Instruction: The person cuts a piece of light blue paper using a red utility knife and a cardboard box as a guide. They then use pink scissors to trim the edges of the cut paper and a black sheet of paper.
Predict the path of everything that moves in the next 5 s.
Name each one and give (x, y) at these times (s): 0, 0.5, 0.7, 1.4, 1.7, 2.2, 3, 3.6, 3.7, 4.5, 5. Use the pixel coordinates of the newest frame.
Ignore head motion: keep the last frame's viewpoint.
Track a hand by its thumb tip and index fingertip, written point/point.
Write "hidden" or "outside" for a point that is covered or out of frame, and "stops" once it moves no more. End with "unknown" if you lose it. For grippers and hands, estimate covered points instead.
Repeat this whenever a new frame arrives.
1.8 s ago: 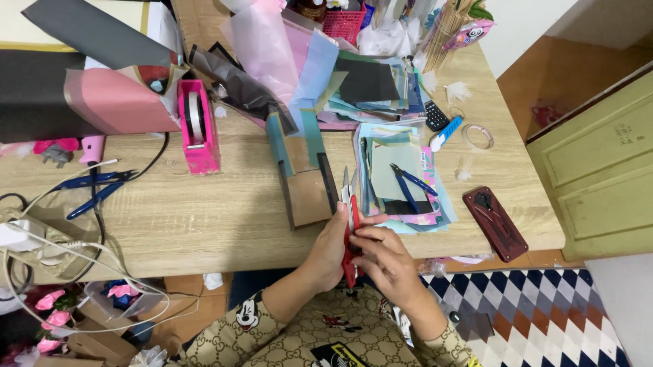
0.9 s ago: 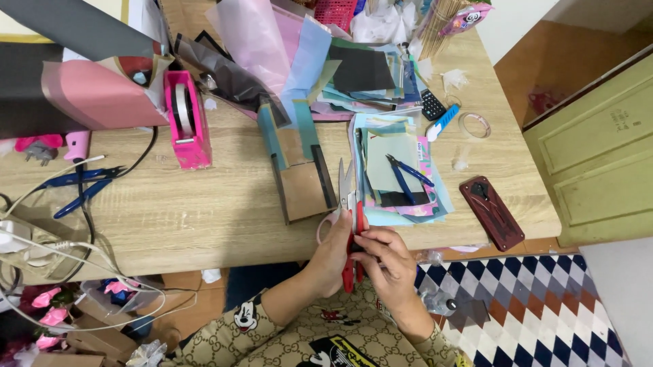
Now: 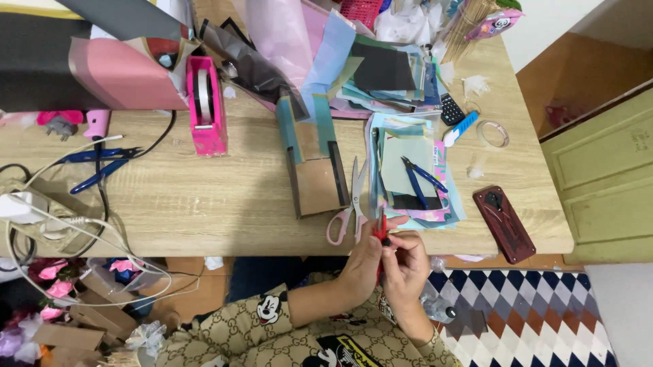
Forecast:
red utility knife: (382, 241) (379, 250) (373, 240) (414, 223) (367, 206) (357, 193) (355, 193) (357, 196) (358, 197) (362, 207) (365, 214)
left hand: (374, 239)/(399, 225) (372, 241)/(396, 226) (351, 219)/(388, 200) (338, 223)/(335, 215) (324, 211)/(322, 195) (324, 210)/(324, 192) (323, 210)/(324, 190) (324, 211)/(325, 191) stops
right hand: (386, 246)/(390, 240) (393, 237)/(394, 246) (375, 250)/(394, 223) (410, 218)/(411, 197) (346, 194)/(356, 178) (335, 182)/(342, 167) (334, 181)/(340, 167) (336, 185)/(341, 170) (334, 186)/(340, 171) (338, 196)/(342, 183) (343, 200)/(347, 188)

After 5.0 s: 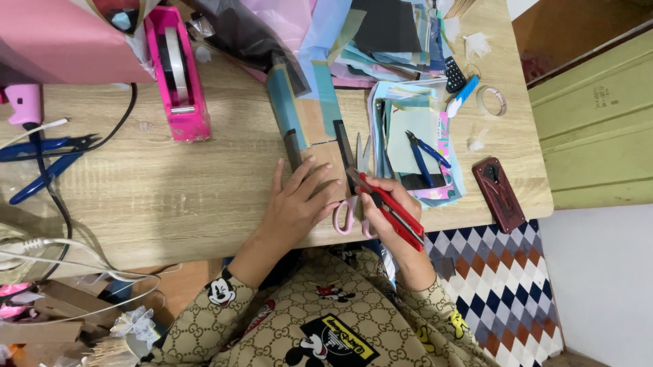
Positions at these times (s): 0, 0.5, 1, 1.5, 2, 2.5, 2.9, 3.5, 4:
red utility knife: (391, 210) (394, 217) (396, 223) (400, 228) (406, 212) (389, 205) (357, 201) (351, 202) (354, 207)
left hand: (339, 203)/(339, 185) (341, 205)/(340, 185) (342, 205)/(341, 185) (341, 204)/(341, 186) (334, 213)/(299, 161) (309, 147)/(290, 123) (309, 149)/(285, 114) stops
right hand: (365, 195)/(370, 181) (366, 204)/(368, 193) (366, 208)/(368, 197) (369, 213)/(372, 201) (384, 194)/(392, 178) (358, 191)/(367, 172) (331, 189)/(337, 170) (327, 187)/(331, 171) (325, 192)/(331, 178)

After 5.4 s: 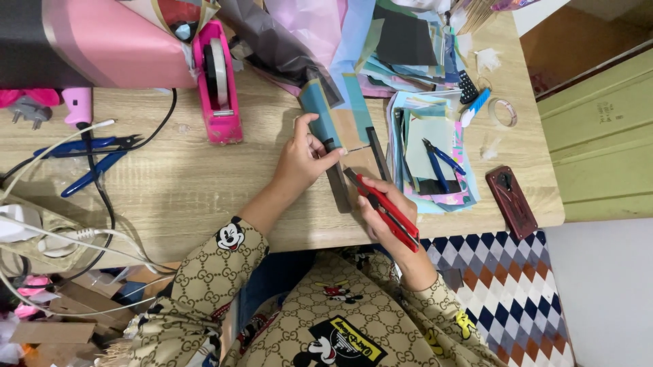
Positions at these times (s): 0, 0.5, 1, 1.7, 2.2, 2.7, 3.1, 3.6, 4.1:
red utility knife: (387, 211) (391, 216) (395, 222) (398, 231) (416, 203) (404, 197) (408, 195) (436, 193) (425, 201)
black translucent paper sheet: (379, 155) (379, 155) (379, 155) (379, 155) (379, 155) (379, 155) (379, 155) (329, 193) (329, 172)
cardboard box wrapped in blue and pink paper: (347, 141) (348, 142) (348, 141) (348, 141) (348, 139) (346, 140) (349, 139) (351, 141) (360, 142)
left hand: (340, 153)/(317, 118) (340, 154)/(318, 118) (342, 152)/(318, 118) (341, 153)/(318, 118) (348, 158)/(317, 119) (337, 157)/(319, 121) (336, 155)/(313, 119) (316, 162)/(317, 140) (373, 197)/(338, 164)
right hand: (358, 195)/(362, 181) (362, 200)/(366, 186) (367, 206)/(370, 192) (371, 216)/(373, 202) (395, 184)/(399, 165) (383, 183)/(391, 165) (387, 180)/(393, 161) (427, 178)/(430, 156) (406, 184)/(419, 166)

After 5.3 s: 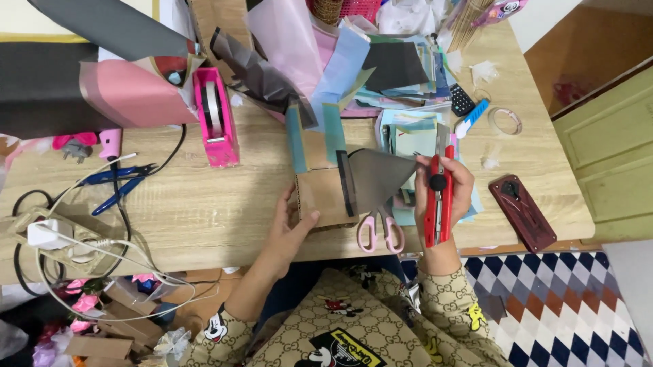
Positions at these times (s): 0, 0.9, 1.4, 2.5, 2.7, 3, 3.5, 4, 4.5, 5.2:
red utility knife: (439, 194) (476, 193) (462, 206) (348, 189) (328, 187) hidden hidden hidden hidden (324, 156)
black translucent paper sheet: (373, 179) (404, 179) (389, 191) (280, 185) (274, 194) (294, 195) (352, 201) (346, 204) (335, 211) (329, 215)
cardboard box wrapped in blue and pink paper: (318, 163) (316, 173) (323, 145) stops
small blue-handled cutting pliers: (433, 176) (433, 176) (433, 176) (433, 176) (433, 176) (433, 176) (433, 176) (441, 175) (475, 175) (513, 177)
stack of pastel paper sheets: (416, 148) (416, 148) (416, 148) (416, 148) (416, 148) (416, 148) (416, 148) (416, 148) (416, 148) (401, 163)
left hand: (321, 209)/(292, 183) (315, 223)/(285, 191) (372, 219)/(342, 163) (222, 162)/(233, 168) (207, 166)/(221, 170) (230, 167)/(243, 173) (334, 203)/(319, 167) (338, 211)/(332, 174) (327, 221)/(310, 182) (318, 221)/(303, 186)
right hand: (421, 168)/(442, 160) (455, 161)/(486, 157) (441, 178)/(465, 166) (332, 182)/(337, 158) (334, 173)/(323, 156) (360, 174)/(349, 162) (386, 209)/(383, 202) (442, 185)/(451, 172) (458, 187)/(477, 168) (380, 215)/(399, 169)

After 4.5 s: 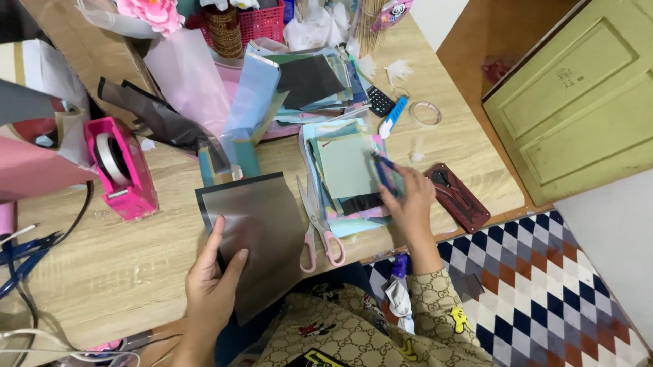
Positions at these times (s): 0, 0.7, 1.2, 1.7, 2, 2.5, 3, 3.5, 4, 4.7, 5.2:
black translucent paper sheet: (257, 241) (250, 245) (231, 249) (235, 250) (240, 247) (241, 253) (276, 232) (355, 158) (355, 171) hidden hidden
cardboard box wrapped in blue and pink paper: (231, 168) (231, 168) (231, 168) (231, 168) (231, 168) (231, 168) (231, 168) (231, 168) (231, 168) (231, 168) (236, 215)
small blue-handled cutting pliers: (388, 175) (412, 187) stops
stack of pastel paper sheets: (349, 169) (321, 177) (324, 169) (346, 168) (358, 171) (362, 169) (388, 156) (406, 152) (407, 152) (361, 176) (356, 177)
left hand: (241, 257)/(218, 219) (233, 258)/(212, 225) (216, 268)/(192, 233) (219, 267)/(198, 231) (225, 265)/(203, 229) (224, 269)/(203, 233) (259, 248)/(243, 207) (341, 155)/(329, 130) (347, 188)/(331, 134) (268, 194)/(251, 154) (250, 248)/(209, 219)
right hand: (381, 188)/(395, 166) (303, 235)/(313, 185) (300, 215)/(282, 194) (359, 197)/(347, 189) (364, 214)/(359, 192) (359, 200)/(356, 181) (402, 189)/(395, 180) (421, 183)/(418, 175) (420, 191)/(416, 184) (380, 204)/(375, 198) (241, 244)/(252, 191)

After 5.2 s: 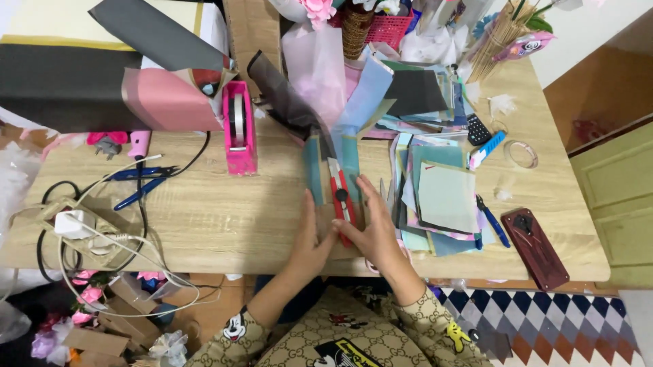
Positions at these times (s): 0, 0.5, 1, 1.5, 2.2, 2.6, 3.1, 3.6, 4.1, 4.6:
red utility knife: (343, 200) (365, 208) (366, 223) (376, 215) (369, 241) (390, 256) (387, 252) (381, 266) (370, 278) (378, 284)
cardboard box wrapped in blue and pink paper: (330, 196) (332, 207) stops
left hand: (337, 229)/(309, 191) (331, 227)/(309, 185) (323, 220)/(319, 201) (325, 222)/(321, 206) (364, 223)/(381, 205) (388, 249)/(404, 232) (374, 232)/(395, 224) (376, 228)/(397, 226) (375, 233)/(399, 244) (378, 250)/(397, 265)
right hand: (334, 223)/(359, 178) (372, 227)/(382, 187) (375, 231)/(370, 202) (386, 219)/(382, 200) (389, 241)/(376, 236) (408, 262)/(386, 254) (380, 249)/(391, 233) (379, 253)/(387, 237) (390, 264)/(381, 252) (394, 266)/(390, 258)

